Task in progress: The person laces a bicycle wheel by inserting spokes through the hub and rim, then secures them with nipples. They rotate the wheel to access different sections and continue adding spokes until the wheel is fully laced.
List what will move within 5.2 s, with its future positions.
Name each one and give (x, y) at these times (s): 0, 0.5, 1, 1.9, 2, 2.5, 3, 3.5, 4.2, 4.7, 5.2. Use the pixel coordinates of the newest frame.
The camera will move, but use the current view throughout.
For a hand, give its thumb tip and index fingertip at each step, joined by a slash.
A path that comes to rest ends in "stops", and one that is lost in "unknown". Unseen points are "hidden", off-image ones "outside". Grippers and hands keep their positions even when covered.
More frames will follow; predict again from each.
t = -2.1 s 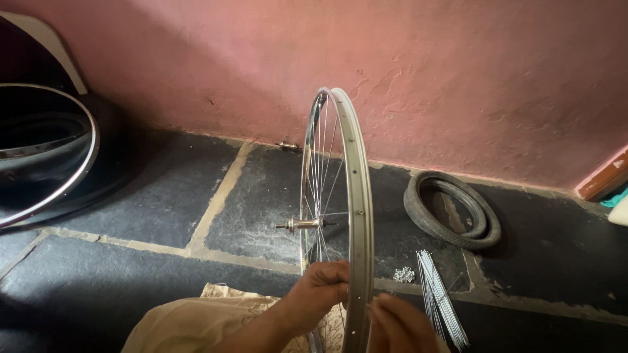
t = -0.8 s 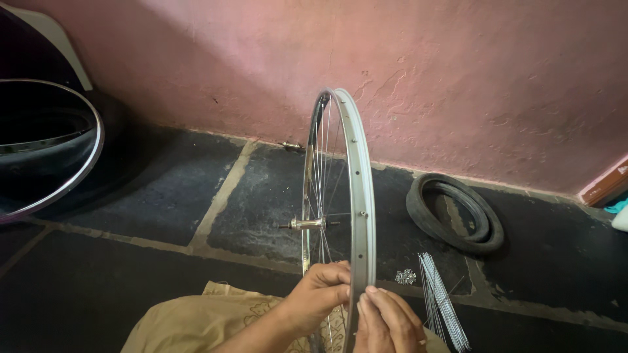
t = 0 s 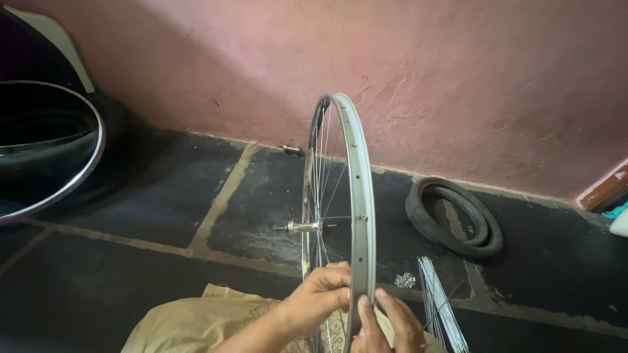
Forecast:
partly laced silver bicycle wheel: (336, 226) (331, 226) (326, 223) (330, 226) (331, 226) (329, 226) (326, 226) (326, 227) (291, 210) (287, 197) (283, 207)
left hand: (356, 297)/(366, 297) (351, 293)/(363, 297) (341, 291)/(358, 282) (353, 305)/(362, 307) (356, 304)/(356, 314) (344, 305)/(358, 305) (332, 308)/(350, 298) (338, 306)/(352, 300) (295, 287)/(281, 214) (224, 204)/(234, 151) (259, 232)/(252, 172)
right hand: (369, 314)/(364, 299) (360, 321)/(356, 306) (377, 257)/(374, 241) (339, 279)/(338, 270) (339, 281)/(338, 271) (337, 277)/(336, 269) (333, 275)/(333, 268) (333, 277)/(331, 268) (336, 275)/(334, 263) (322, 278)/(322, 265) (280, 297)/(268, 304)

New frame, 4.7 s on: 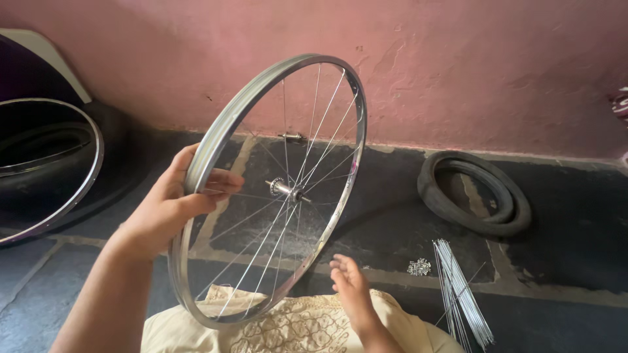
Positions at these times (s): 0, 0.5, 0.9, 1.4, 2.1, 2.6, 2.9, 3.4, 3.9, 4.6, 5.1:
partly laced silver bicycle wheel: (280, 191) (282, 200) (289, 198) (312, 211) (313, 230) (312, 227) (311, 216) (315, 230) stops
left hand: (210, 207)/(218, 148) (250, 232)/(238, 169) (208, 252)/(197, 189) (244, 253)/(238, 229) (249, 270)/(250, 271) (228, 249)/(236, 259) (221, 244)/(229, 253) (235, 254)/(244, 265) (248, 263)/(219, 268) (250, 262)/(218, 262) (254, 265)/(220, 267)
right hand: (334, 268)/(333, 254) (292, 290)/(281, 297) (336, 284)/(336, 284) (393, 251)/(410, 243) (388, 254)/(399, 262) (407, 238)/(399, 252) (415, 233)/(406, 240) (407, 246)/(401, 262) (396, 267)/(419, 255) (389, 283)/(385, 282) (319, 314)/(310, 302)

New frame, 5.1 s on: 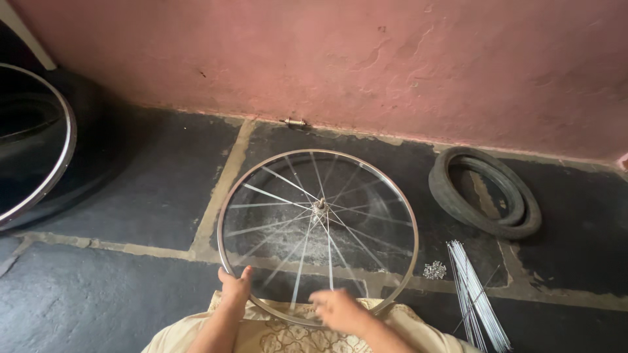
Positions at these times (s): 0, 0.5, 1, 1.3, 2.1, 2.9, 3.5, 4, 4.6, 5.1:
left hand: (253, 260)/(216, 261) (247, 263)/(217, 267) (244, 263)/(221, 267) (243, 267)/(221, 273) (246, 268)/(228, 272) (246, 270)/(227, 274) (246, 263)/(225, 268) (247, 270)/(232, 274) (248, 264)/(225, 266) (252, 262)/(225, 263)
right hand: (321, 310)/(311, 298) (341, 272)/(356, 232) (327, 243)/(334, 192) (318, 243)/(327, 198) (312, 226)/(341, 207) (310, 219)/(341, 202) (314, 227)/(335, 196) (310, 214)/(342, 202) (313, 228)/(333, 201) (314, 227)/(346, 211)

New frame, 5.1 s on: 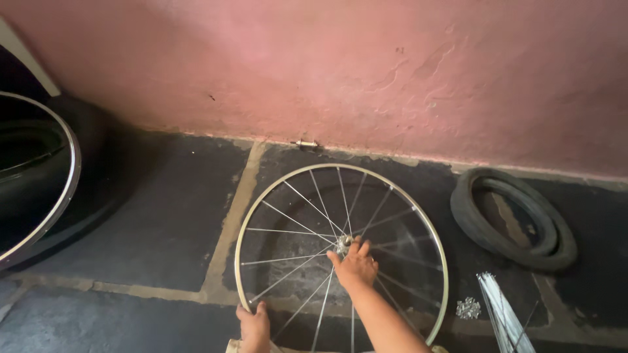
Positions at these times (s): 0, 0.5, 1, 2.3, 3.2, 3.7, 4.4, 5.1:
left hand: (263, 291)/(234, 293) (264, 294)/(236, 297) (263, 293)/(234, 294) (273, 309)/(246, 286) (273, 306)/(240, 288) (271, 306)/(239, 286) (269, 305)/(234, 281) (266, 305)/(241, 281)
right hand: (328, 252)/(360, 234) (328, 259)/(353, 227) (324, 244)/(357, 226) (413, 272)/(424, 281) (424, 270)/(420, 283) (424, 267)/(418, 280) (423, 264)/(417, 274) (423, 253)/(425, 259)

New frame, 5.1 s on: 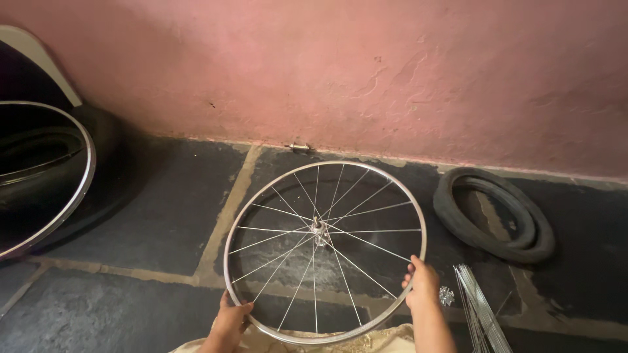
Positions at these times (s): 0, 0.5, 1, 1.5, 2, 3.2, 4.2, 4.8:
partly laced silver bicycle wheel: (323, 243) (340, 234) (403, 261) (315, 234) (293, 221) (303, 225) (265, 237) (278, 235)
single metal spoke: (493, 322) (493, 322) (493, 322) (493, 322) (493, 322) (419, 236) (349, 248) (246, 253)
left hand: (258, 297)/(236, 275) (277, 309)/(270, 294) (388, 305)/(380, 289) (324, 160)/(297, 112) (280, 134)/(266, 84) (298, 142)/(281, 81) (275, 254)/(280, 245) (192, 254)/(196, 250)
right hand: (411, 251)/(413, 257) (394, 297)/(402, 245) (446, 308)/(441, 248) (272, 313)/(293, 229) (479, 261)/(494, 256) (430, 228)/(433, 228) (326, 252)/(331, 249) (337, 252)/(346, 231)

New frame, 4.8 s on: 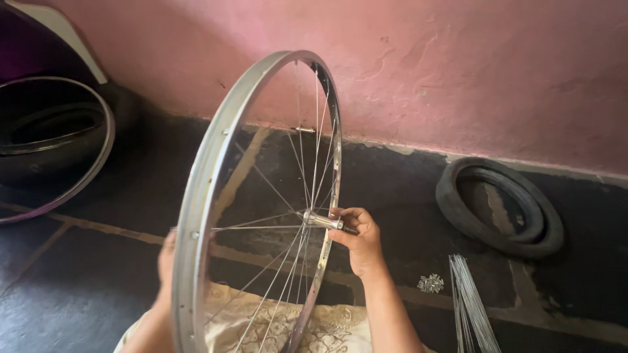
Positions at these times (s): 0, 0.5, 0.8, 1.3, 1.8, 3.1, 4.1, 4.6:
partly laced silver bicycle wheel: (275, 214) (302, 218) (304, 216) (302, 216) (299, 216) (297, 216) (296, 216) (305, 211)
single metal spoke: (240, 227) (237, 232) (249, 225) (260, 224) (259, 222) (263, 225) (289, 235) (299, 226)
left hand: (193, 226)/(197, 222) (176, 223)/(183, 221) (195, 217)/(201, 215) (206, 212)/(211, 209) (205, 210)/(210, 207) (201, 213)/(206, 210) (237, 177)/(234, 165) (319, 113)/(349, 76)
right hand: (331, 234)/(343, 214) (334, 237)/(345, 217) (331, 239)/(342, 217) (331, 239)/(342, 217) (330, 239)/(341, 217) (330, 239)/(340, 217) (329, 241)/(341, 216) (346, 225)/(348, 209)

